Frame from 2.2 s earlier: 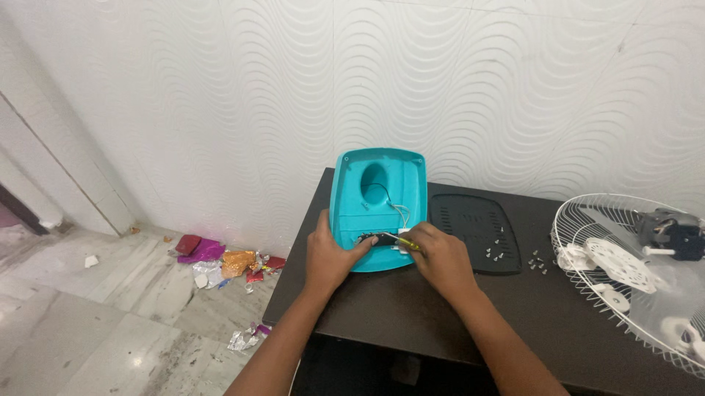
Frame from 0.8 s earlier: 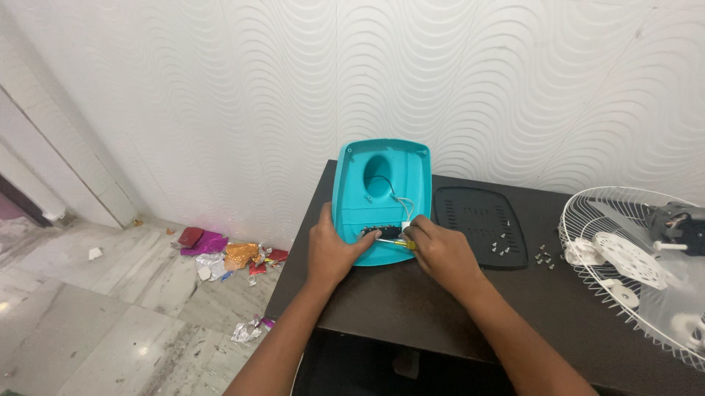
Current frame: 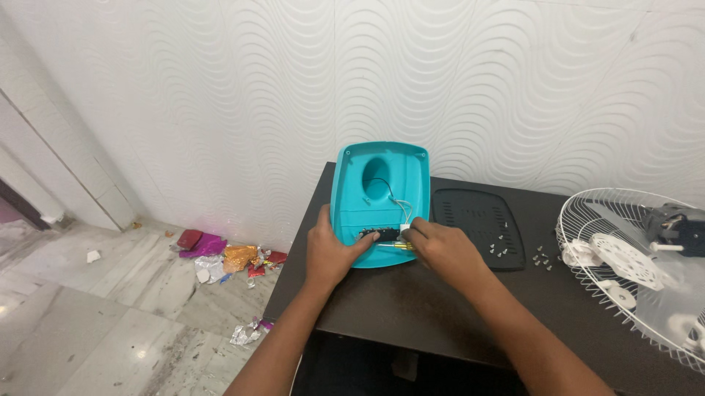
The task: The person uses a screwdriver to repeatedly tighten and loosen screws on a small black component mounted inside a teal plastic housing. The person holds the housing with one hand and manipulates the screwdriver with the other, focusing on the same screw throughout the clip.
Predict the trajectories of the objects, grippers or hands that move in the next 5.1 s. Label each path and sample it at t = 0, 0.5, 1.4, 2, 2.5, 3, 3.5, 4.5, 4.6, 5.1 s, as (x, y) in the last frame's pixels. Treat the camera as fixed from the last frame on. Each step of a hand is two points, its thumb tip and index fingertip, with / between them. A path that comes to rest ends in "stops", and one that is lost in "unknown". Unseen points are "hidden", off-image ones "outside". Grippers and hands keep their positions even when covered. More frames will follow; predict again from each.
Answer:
yellow-handled screwdriver: (401, 246) (431, 237) (418, 238) (409, 235) (409, 236) (404, 233) (417, 234) (410, 232) stops
right hand: (410, 245)/(407, 233) (427, 246)/(431, 234) (421, 242)/(424, 240) (424, 244)/(422, 241) (429, 244)/(421, 236) (422, 241)/(419, 238) (416, 239)/(426, 235) (429, 242)/(427, 237) (425, 244)/(428, 239) (419, 241)/(423, 234)

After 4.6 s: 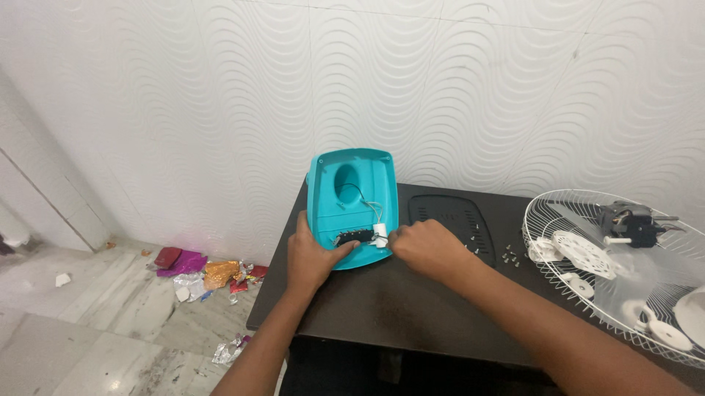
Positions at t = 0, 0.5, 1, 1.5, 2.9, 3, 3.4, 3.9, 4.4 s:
right hand: (403, 247)/(405, 243) (396, 244)/(400, 238) (392, 236)/(405, 249) (403, 250)/(404, 246) (399, 246)/(401, 244) (394, 245)/(400, 244) (391, 249)/(397, 236) (389, 245)/(402, 245) (388, 236)/(397, 240)

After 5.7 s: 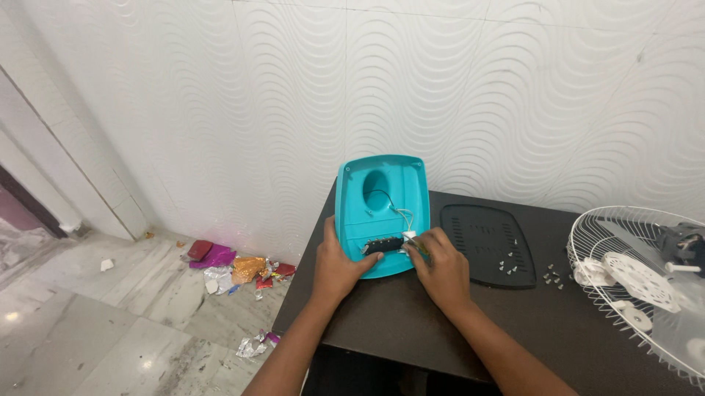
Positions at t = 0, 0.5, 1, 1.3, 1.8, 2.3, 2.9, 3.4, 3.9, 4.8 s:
yellow-handled screwdriver: (410, 251) (416, 252) (433, 251) (434, 250) (442, 244) (445, 247) (445, 245) (435, 248) (420, 246) (425, 246)
left hand: (382, 254)/(345, 216) (383, 256)/(340, 210) (383, 263)/(384, 230) (384, 252)/(391, 237) (400, 244)/(398, 236) (403, 245)/(397, 233) (402, 245)/(400, 235) (397, 242)/(401, 234) (399, 246)/(403, 226) (388, 254)/(364, 220)
right hand: (406, 247)/(415, 243) (408, 249)/(413, 245) (427, 252)/(434, 243) (427, 248)/(432, 241) (433, 241)/(435, 230) (433, 242)/(437, 234) (433, 241)/(436, 237) (422, 245)/(427, 240) (424, 254)/(428, 246) (435, 261)/(431, 247)

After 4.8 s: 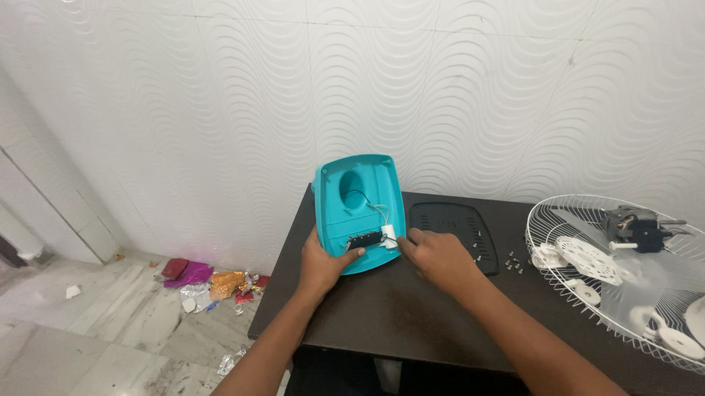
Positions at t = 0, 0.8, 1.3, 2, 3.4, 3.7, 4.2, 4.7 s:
right hand: (408, 254)/(403, 241) (397, 243)/(406, 243) (410, 247)/(407, 244) (397, 247)/(415, 245) (395, 244)/(409, 247) (398, 236)/(411, 243) (401, 249)/(407, 249) (410, 247)/(402, 238)

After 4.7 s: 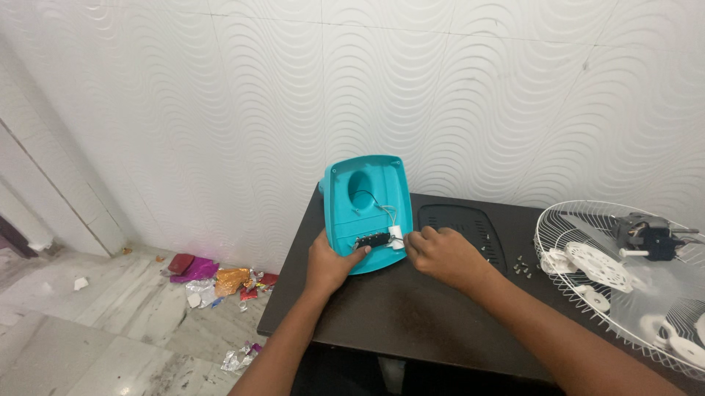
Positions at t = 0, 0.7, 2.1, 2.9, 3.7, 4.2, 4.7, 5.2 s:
yellow-handled screwdriver: (404, 240) (404, 240) (411, 242) (400, 247) (405, 212) (382, 219) (395, 234) (389, 235)
white capacitor with wires: (395, 236) (395, 236) (395, 236) (398, 240) (388, 208) (369, 210) (376, 223) (376, 223)
right hand: (421, 249)/(413, 239) (416, 248)/(415, 243) (407, 249)/(418, 246) (403, 257)/(398, 229) (385, 225)/(393, 198) (376, 226)/(372, 193) (391, 240)/(389, 224) (374, 238)/(383, 218)

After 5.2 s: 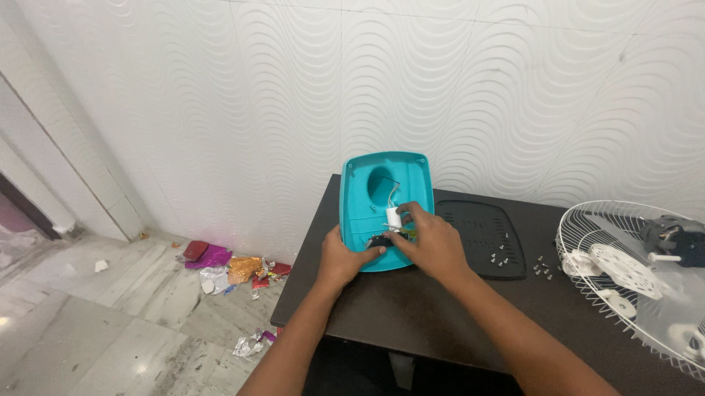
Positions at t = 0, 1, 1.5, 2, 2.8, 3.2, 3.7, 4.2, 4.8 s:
yellow-handled screwdriver: (405, 231) (441, 228) (435, 253) (433, 248) (428, 247) (420, 243) (419, 240) (424, 239) (416, 238)
right hand: (390, 233)/(400, 213) (437, 232)/(440, 219) (432, 259)/(430, 246) (430, 255)/(428, 243) (427, 254)/(429, 246) (422, 248)/(436, 251) (432, 252)/(436, 247) (422, 238)/(436, 247) (434, 250)/(434, 247)

